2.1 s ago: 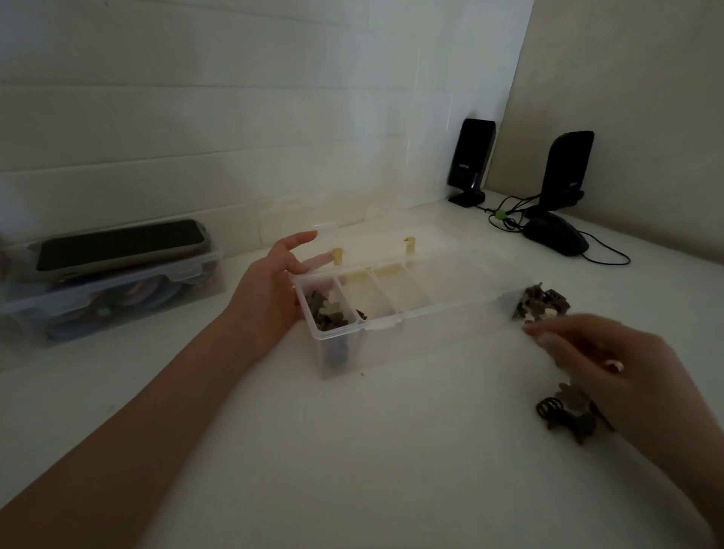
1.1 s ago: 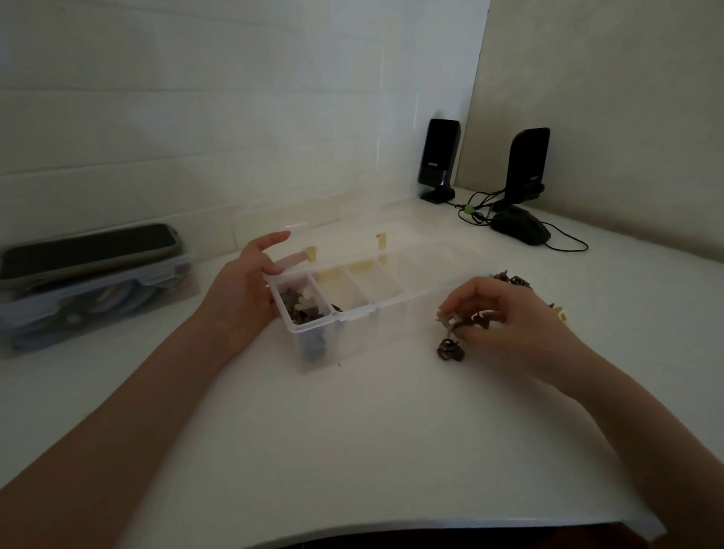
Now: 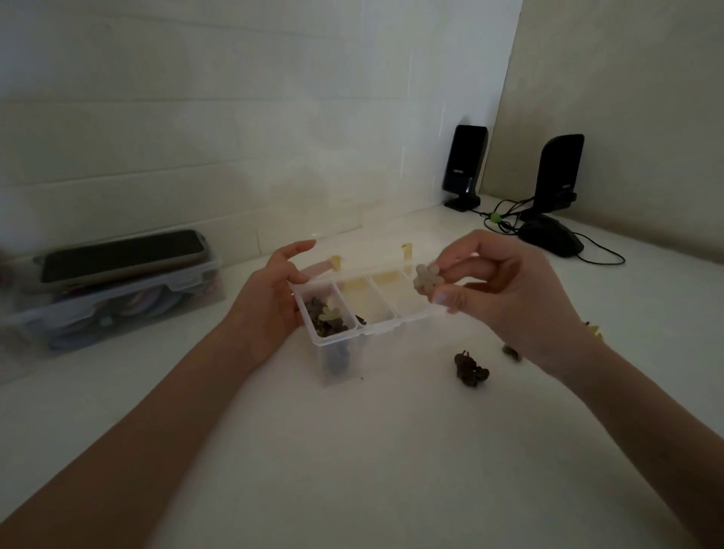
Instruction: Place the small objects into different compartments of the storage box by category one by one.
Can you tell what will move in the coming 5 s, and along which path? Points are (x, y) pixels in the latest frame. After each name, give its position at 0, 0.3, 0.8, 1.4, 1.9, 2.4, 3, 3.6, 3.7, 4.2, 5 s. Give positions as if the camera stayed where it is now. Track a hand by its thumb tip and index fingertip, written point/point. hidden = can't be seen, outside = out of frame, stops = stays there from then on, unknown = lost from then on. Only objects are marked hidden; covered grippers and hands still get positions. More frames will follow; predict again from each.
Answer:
clear plastic storage box with yellow handle: (402, 306) (402, 306) (402, 306) (402, 306) (402, 306) (402, 306) (402, 306) (402, 306) (402, 306) (391, 276) (389, 276)
beige flower hair clip: (428, 280) (402, 273) (333, 300) stops
dark brown round hair clip: (466, 366) (466, 366) (465, 361) (464, 355) (449, 254) (462, 261) (425, 307) stops
taupe hair clip: (480, 375) (480, 375) hidden hidden (435, 268) (458, 267) (482, 267) (449, 251) (442, 252) (420, 293) (417, 283)
left hand: (305, 284)/(320, 246) (304, 285)/(320, 245) (305, 284)/(326, 244) (304, 284)/(323, 245) (304, 284)/(323, 245) (302, 284)/(321, 248) (305, 286)/(321, 250) (302, 286)/(321, 243) (303, 287)/(321, 239) (303, 286)/(289, 185) (294, 287)/(284, 177)
right hand: (431, 297)/(436, 272) (406, 285)/(407, 269) (374, 262)/(352, 256) (459, 388)/(444, 360) (458, 265)/(438, 262) (445, 280)/(452, 260) (463, 239)/(497, 264) (451, 255)/(440, 237) (444, 262)/(437, 236) (414, 314)/(415, 284) (421, 290)/(406, 263)

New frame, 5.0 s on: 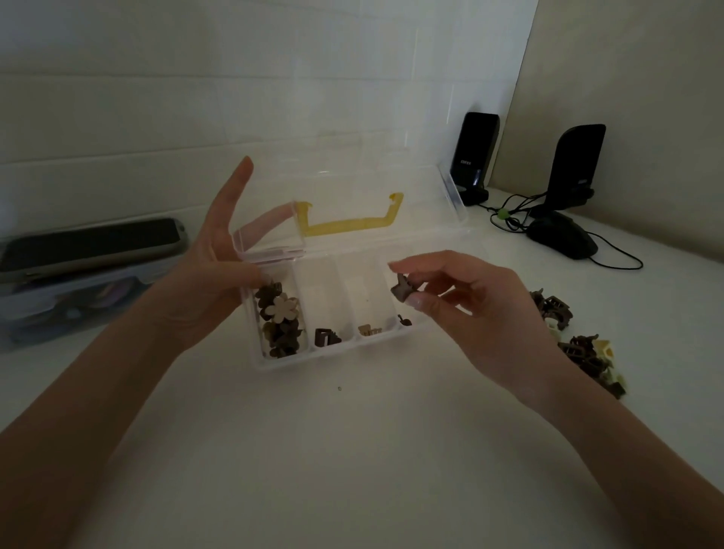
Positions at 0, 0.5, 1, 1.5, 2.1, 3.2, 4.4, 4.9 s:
clear plastic storage box with yellow handle: (373, 277) (379, 281) (381, 282) (385, 286) (376, 294) (367, 313) (357, 298) (356, 296)
taupe hair clip: (403, 288) (372, 335) (372, 335) (376, 339) (359, 342) stops
brown hair clip: (507, 362) (507, 362) (507, 362) (507, 362) (507, 362) (377, 284) hidden hidden
dark brown hair clip: hidden hidden hidden hidden hidden hidden (516, 322) (497, 290)
left hand: (270, 285)/(260, 163) (284, 287)/(269, 160) (286, 289)/(275, 161) (284, 292)/(280, 166) (283, 301)/(284, 193) (297, 304)/(268, 215) (262, 287)/(263, 231) (262, 287)/(267, 233)
right hand: (408, 296)/(390, 265) (398, 300)/(378, 288) (430, 334)/(372, 319) (418, 341)/(380, 353) (540, 283)/(509, 302) (377, 289)/(362, 266) (517, 324)/(503, 310) (484, 291)/(489, 278)

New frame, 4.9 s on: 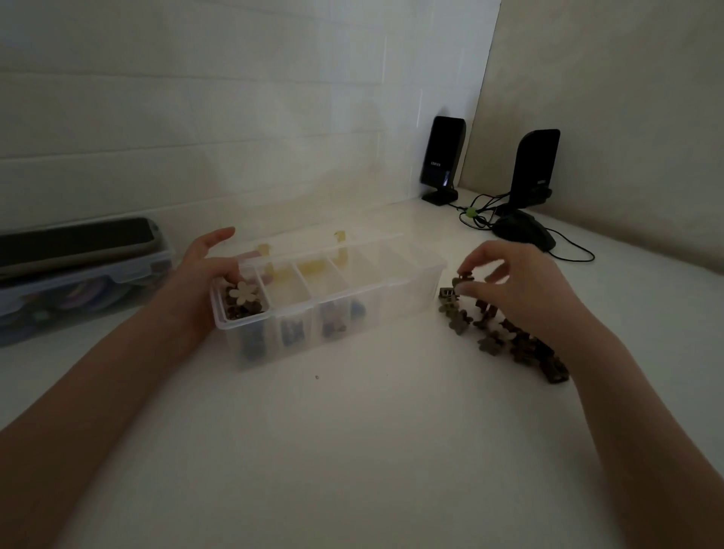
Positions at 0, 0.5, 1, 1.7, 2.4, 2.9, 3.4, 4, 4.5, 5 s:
clear plastic storage box with yellow handle: (331, 290) (336, 285) (338, 283) (340, 262) (338, 265) (330, 265) (337, 263) (333, 287) (337, 290) (335, 283)
beige flower hair clip: (244, 293) (244, 293) (244, 293) (244, 293) (244, 293) (233, 417) (242, 297) (255, 310) stops
dark brown hair clip: (463, 281) (424, 258) (424, 255) (400, 301) (376, 302) (359, 303) stops
gray-brown square hair clip: (447, 294) (447, 294) (447, 294) (447, 294) (447, 294) (447, 294) (447, 294) (447, 294) (450, 249) (414, 248)
left hand: (239, 284)/(243, 232) (250, 282)/(227, 204) (262, 280)/(230, 188) (266, 276)/(219, 145) (260, 274)/(239, 170) (248, 267)/(232, 204) (261, 252)/(242, 198) (257, 260)/(235, 209) (253, 276)/(264, 242) (257, 277)/(248, 206)
right hand: (451, 283)/(455, 270) (424, 265)/(427, 231) (424, 265)/(423, 243) (396, 305)/(399, 292) (452, 246)/(442, 237) (276, 395)/(238, 381) (243, 295)/(250, 274) (472, 291)/(449, 273) (448, 248)/(454, 243) (416, 258)/(416, 238)

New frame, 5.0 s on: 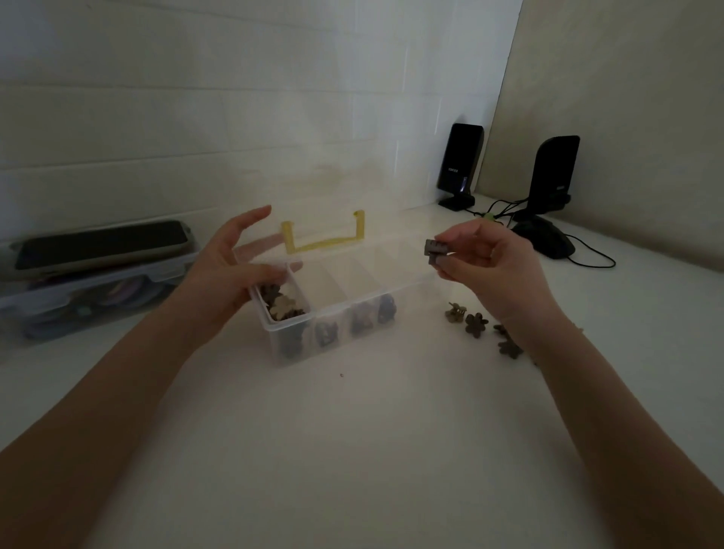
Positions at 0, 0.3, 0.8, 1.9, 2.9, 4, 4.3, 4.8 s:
clear plastic storage box with yellow handle: (358, 285) (356, 266) (362, 263) (354, 275) (361, 270) (353, 279) (347, 276) (345, 273)
gray-brown square hair clip: (437, 251) (407, 259) (352, 283) (331, 325) (331, 325) hidden hidden hidden
brown square hair clip: hidden hidden hidden (491, 306) (400, 271) (327, 309) stops
small gray-brown hair clip: hidden hidden hidden hidden (437, 318) (437, 318) (432, 317) (404, 294)
left hand: (284, 278)/(276, 210) (287, 265)/(256, 162) (296, 265)/(262, 158) (284, 273)/(253, 181) (298, 269)/(264, 171) (285, 276)/(262, 189) (278, 276)/(256, 192) (277, 273)/(252, 187)
right hand: (438, 261)/(438, 242) (415, 264)/(410, 249) (360, 289)/(364, 276) (512, 308)/(489, 296) (403, 273)/(415, 265) (473, 284)/(440, 290) (440, 309)/(422, 305) (406, 281)/(414, 289)

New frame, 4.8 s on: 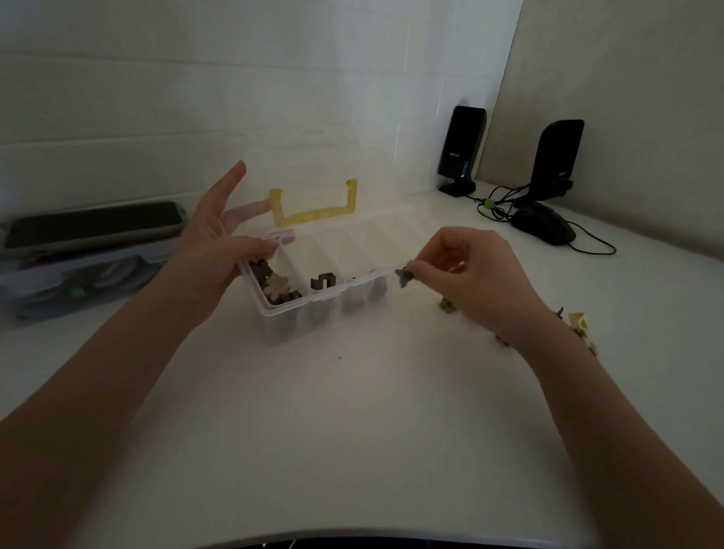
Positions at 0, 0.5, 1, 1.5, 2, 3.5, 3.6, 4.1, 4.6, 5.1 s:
clear plastic storage box with yellow handle: (344, 256) (348, 248) (349, 248) (348, 248) (344, 248) (361, 261) (361, 261) (361, 259) (367, 265) (369, 270)
small gray-brown hair clip: (405, 275) (426, 253) (435, 301) stops
olive flower hair clip: (448, 304) (448, 304) (448, 304) (444, 297) (419, 285) (295, 277) stops
brown flower hair clip: (476, 310) (476, 310) (476, 310) hidden hidden (454, 270) (425, 263) (285, 272) stops
left hand: (275, 255)/(249, 166) (276, 252)/(250, 153) (275, 254)/(253, 155) (274, 254)/(252, 159) (272, 253)/(250, 158) (256, 252)/(270, 170) (257, 254)/(270, 172) (250, 255)/(273, 175) (261, 263)/(282, 176) (268, 268)/(290, 187)
right hand: (406, 264)/(415, 271) (434, 242)/(433, 246) (488, 292)/(459, 274) (435, 300)/(426, 293) (407, 298)/(413, 274) (449, 275)/(446, 259) (422, 268)/(424, 250) (286, 245)/(289, 235) (517, 299)/(479, 283) (500, 342)/(479, 307)

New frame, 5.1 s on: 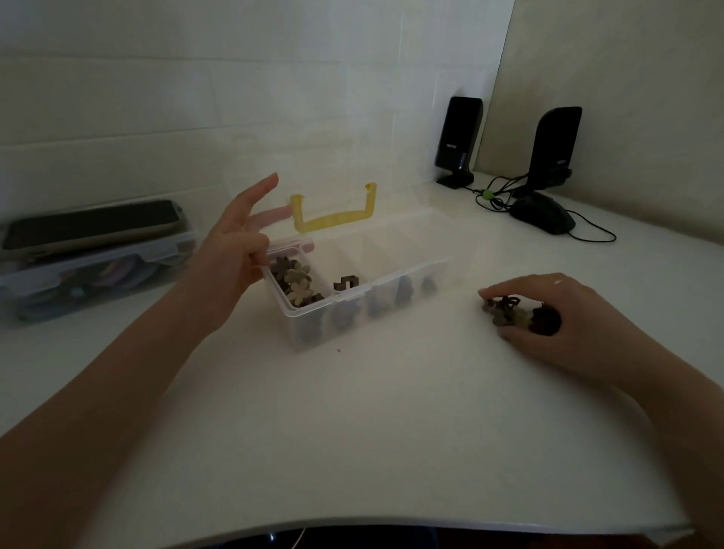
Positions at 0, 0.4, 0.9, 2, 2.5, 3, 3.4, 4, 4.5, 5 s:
clear plastic storage box with yellow handle: (366, 263) (370, 265) (374, 267) (373, 268) (366, 269) (366, 271) (365, 268) (348, 239) stops
gray-brown flower hair clip: (502, 316) (503, 317) (433, 292) (297, 285) stops
small taupe hair clip: (489, 304) (489, 304) (489, 304) hidden (484, 307) (464, 281) (422, 263) (391, 264) (357, 284) (357, 284)
left hand: (265, 263)/(285, 181) (268, 264)/(288, 185) (272, 265)/(293, 190) (269, 266)/(291, 193) (260, 267)/(284, 197) (283, 237)/(279, 195) (260, 236)/(269, 198) (240, 191)/(246, 137) (245, 193)/(252, 141) (248, 193)/(258, 147)
right hand: (499, 331)/(477, 297) (494, 331)/(498, 307) (431, 304)/(432, 286) (454, 233)/(426, 225) (481, 297)/(480, 303) (455, 288)/(475, 287) (421, 265)/(419, 254) (396, 261)/(390, 258) (366, 257)/(367, 254) (488, 269)/(486, 264)

